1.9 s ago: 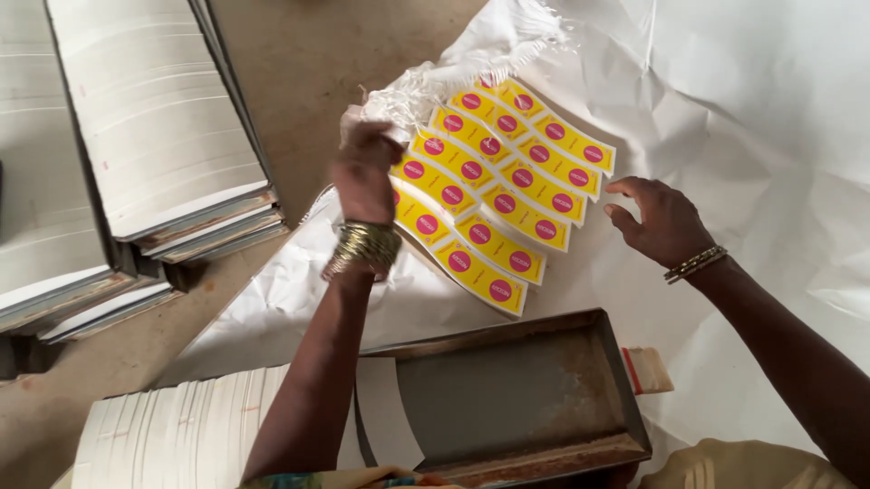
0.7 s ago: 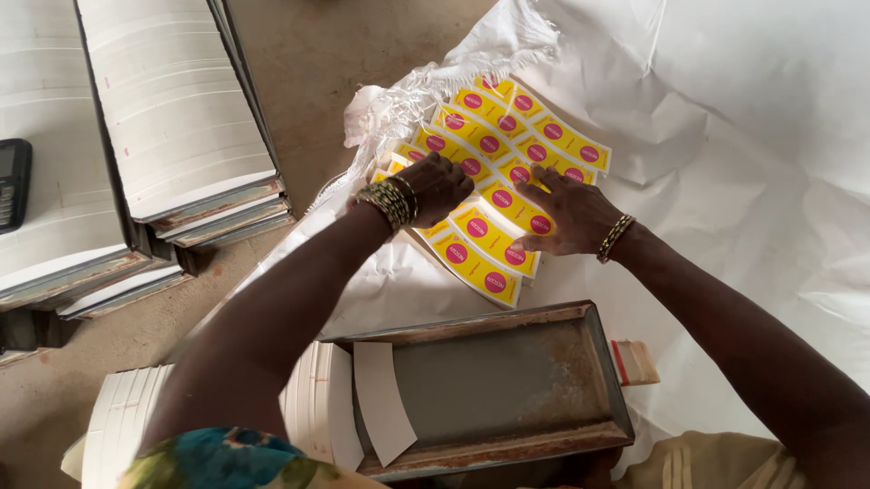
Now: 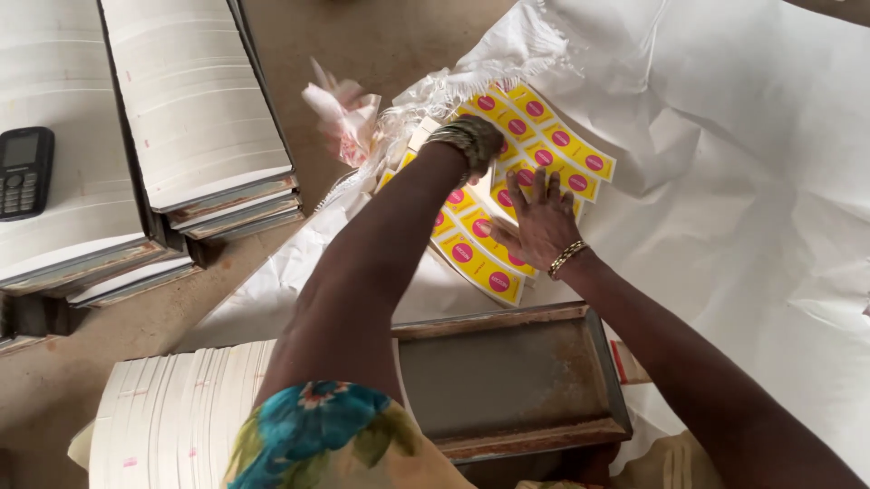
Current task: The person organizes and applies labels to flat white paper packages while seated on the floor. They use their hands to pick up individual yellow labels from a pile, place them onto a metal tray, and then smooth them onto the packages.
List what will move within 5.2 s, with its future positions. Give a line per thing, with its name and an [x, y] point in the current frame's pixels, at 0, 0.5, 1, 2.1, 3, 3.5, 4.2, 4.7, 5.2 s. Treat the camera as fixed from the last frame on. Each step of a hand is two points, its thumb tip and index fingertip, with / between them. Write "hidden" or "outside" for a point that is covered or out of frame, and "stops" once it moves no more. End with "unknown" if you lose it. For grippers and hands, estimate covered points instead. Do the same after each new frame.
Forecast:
stack of curved yellow-printed paper blanks: [469, 166] [455, 183] [472, 175] [484, 172] [429, 170] [388, 442] [488, 429] [498, 392] [460, 326]
clump of pink-white paper trimmings: [344, 120] [379, 153] [376, 148] [429, 103] [444, 211] stops
left hand: [473, 169]/[481, 165] [457, 190]/[465, 176] [464, 199]/[473, 174] [460, 175]/[463, 168] [441, 195]/[435, 177] [384, 382]/[381, 377] [476, 396]/[441, 350] [470, 368]/[462, 343] [434, 335]/[418, 311]
right hand: [489, 230]/[514, 172] [485, 221]/[511, 178] [483, 181]/[466, 163] [481, 175]/[487, 141] [478, 160]/[477, 135] [504, 292]/[489, 259] [522, 401]/[511, 382] [507, 393]/[509, 365] [513, 368]/[521, 334]

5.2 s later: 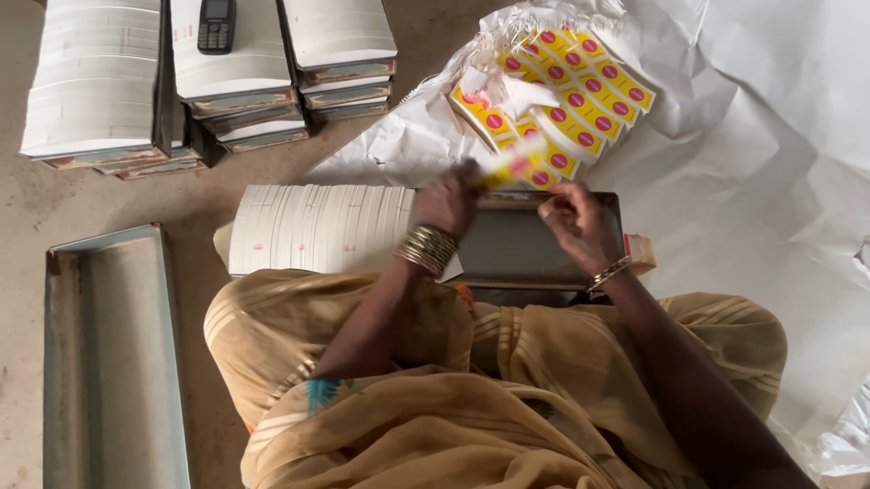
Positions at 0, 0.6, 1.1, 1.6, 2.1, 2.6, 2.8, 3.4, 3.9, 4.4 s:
stack of curved yellow-printed paper blanks: [506, 166] [442, 108] [464, 125] [494, 183] [493, 196] [498, 223] [497, 234] [509, 241] [515, 222] [526, 215]
single curved paper blank: [441, 242] [440, 253] [481, 246] [495, 248] [549, 187] [503, 212] [509, 219] hidden hidden hidden
left hand: [481, 187]/[471, 168] [432, 138]/[416, 132] [452, 154]/[438, 145] [483, 197]/[469, 187] [484, 207]/[470, 201] [495, 229]/[505, 217] [492, 237]/[501, 224] [496, 238]/[502, 237] [496, 246]/[502, 209] [497, 231]/[502, 203]
right hand: [539, 213]/[549, 194] [445, 271]/[436, 225] [488, 261]/[489, 198] [502, 250]/[510, 216] [557, 198]/[574, 180] [526, 231]/[533, 226] [541, 227]/[547, 221] [525, 244]/[530, 211] [538, 238]/[531, 215] [534, 224]/[542, 201]

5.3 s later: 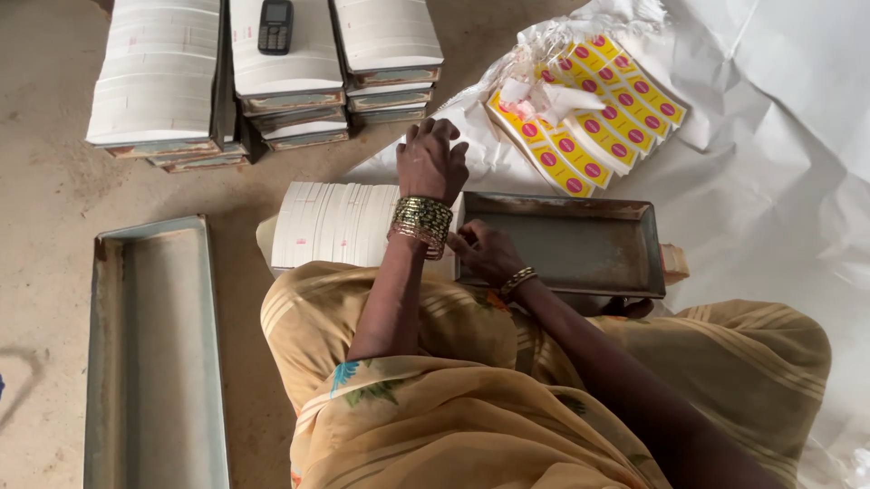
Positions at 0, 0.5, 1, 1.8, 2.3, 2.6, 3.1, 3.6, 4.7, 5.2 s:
stack of curved yellow-printed paper blanks: hidden hidden [623, 122] [623, 122] [619, 116] [611, 111] [607, 101] [620, 107] [628, 95] [611, 97]
left hand: [465, 151]/[457, 138] [477, 166]/[468, 160] [521, 199]/[513, 193] [531, 209]/[526, 207] [533, 216]/[525, 215] [538, 223]/[529, 224] [558, 193]/[551, 193] [561, 91]/[579, 73] [563, 100]/[574, 93] [561, 106]/[572, 95]
right hand: [452, 236]/[465, 236] [458, 244]/[481, 221] [616, 161]/[638, 136] [601, 163]/[606, 139] [583, 133]/[586, 118] [574, 119]/[575, 114] [568, 108]/[571, 96] [568, 111]/[574, 105] [587, 120]/[590, 112] [584, 129]/[590, 114]

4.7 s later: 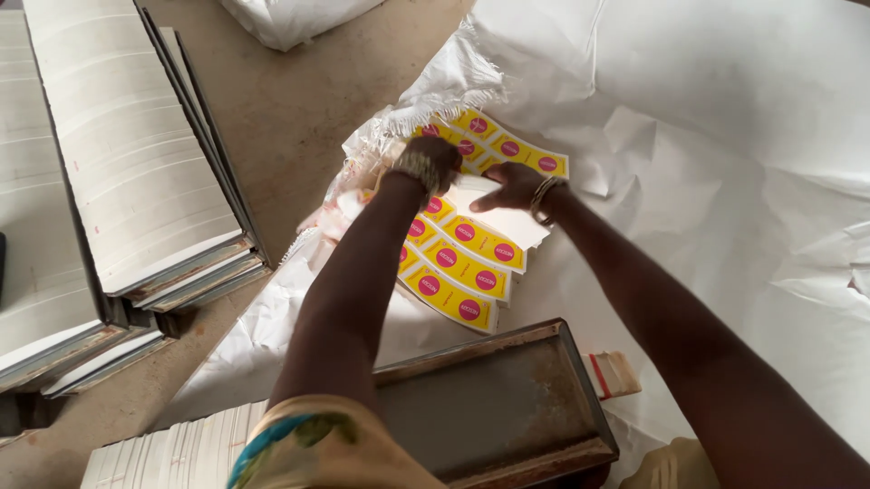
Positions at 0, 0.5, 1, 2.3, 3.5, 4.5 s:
fanned bundle of curved paper blanks: [442, 183] [437, 190] [446, 191] [434, 195] [432, 193] [434, 151]
left hand: [442, 189]/[452, 175] [442, 198]/[449, 182] [441, 193]/[451, 174] [443, 201]/[444, 195] [439, 202]/[447, 188] [435, 166]/[423, 149]
right hand: [474, 217]/[477, 195] [478, 217]/[479, 195] [479, 207]/[480, 199] [497, 199]/[486, 183] [491, 192]/[496, 196] [490, 183]/[495, 194]

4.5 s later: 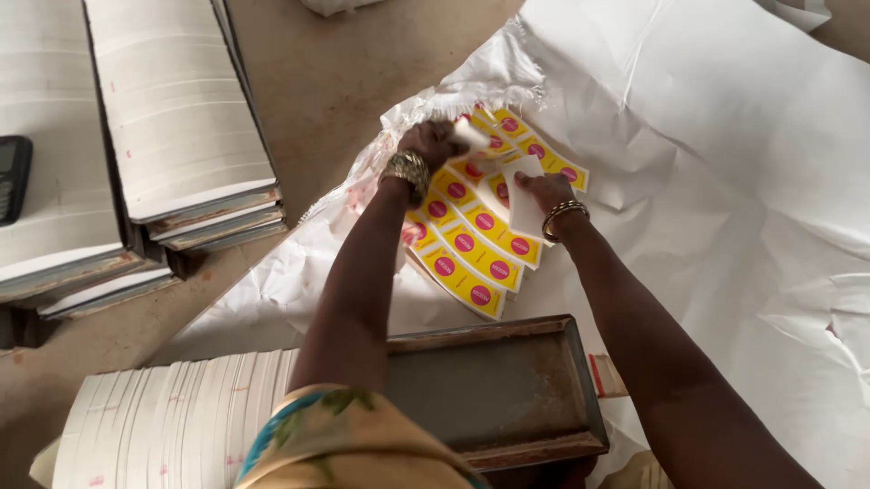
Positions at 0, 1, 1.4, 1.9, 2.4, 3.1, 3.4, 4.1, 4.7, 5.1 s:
stack of curved yellow-printed paper blanks: [525, 194] [531, 178] [509, 183] [510, 182] [589, 193] [537, 331] [515, 332] [375, 375] [363, 411] [363, 411]
fanned bundle of curved paper blanks: [465, 136] [465, 141] [459, 153] [336, 55] [346, 343] [412, 411] [374, 394] [245, 389] [256, 395] [266, 390]
left hand: [464, 151]/[454, 132] [471, 159]/[457, 143] [463, 169]/[463, 144] [309, 35]/[313, 38] [331, 341]/[329, 297] [407, 408]/[401, 378] [364, 396]/[354, 357] [224, 393]/[207, 362] [248, 393]/[245, 370] [259, 390]/[250, 365]
right hand: [516, 175]/[518, 187] [540, 146]/[526, 148] [505, 163]/[508, 161] [502, 164]/[516, 155] [590, 169]/[582, 168] [528, 339]/[536, 307] [535, 346]/[534, 319] [393, 390]/[376, 380] [398, 362]/[407, 327] [396, 409]/[391, 325]

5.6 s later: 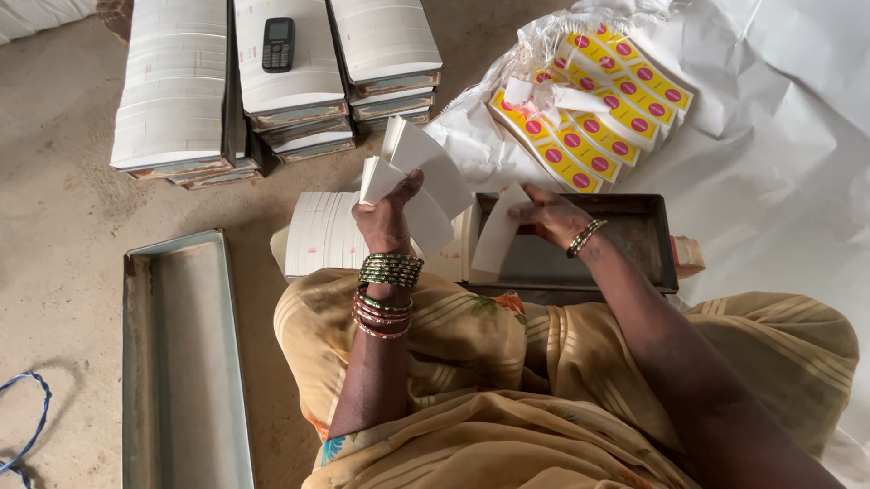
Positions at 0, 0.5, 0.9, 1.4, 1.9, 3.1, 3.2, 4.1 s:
fanned bundle of curved paper blanks: [416, 182] [418, 185] [419, 185] [418, 186] [420, 185] [471, 208] [496, 222] [490, 212]
single curved paper blank: [496, 232] [481, 244] [471, 240] [469, 241] [470, 241] hidden hidden hidden
left hand: [418, 174]/[406, 171] [420, 176]/[408, 173] [419, 176]/[408, 171] [419, 177]/[408, 174] [420, 177]/[409, 174] [468, 197]/[452, 180] [491, 208]/[483, 192] [466, 197]/[476, 203]
right hand: [507, 216]/[501, 194] [474, 230]/[498, 219] [463, 231]/[480, 207] [457, 231]/[470, 189] [463, 221]/[472, 182] [517, 189]/[517, 183] [528, 200]/[526, 206] [646, 182]/[616, 171]

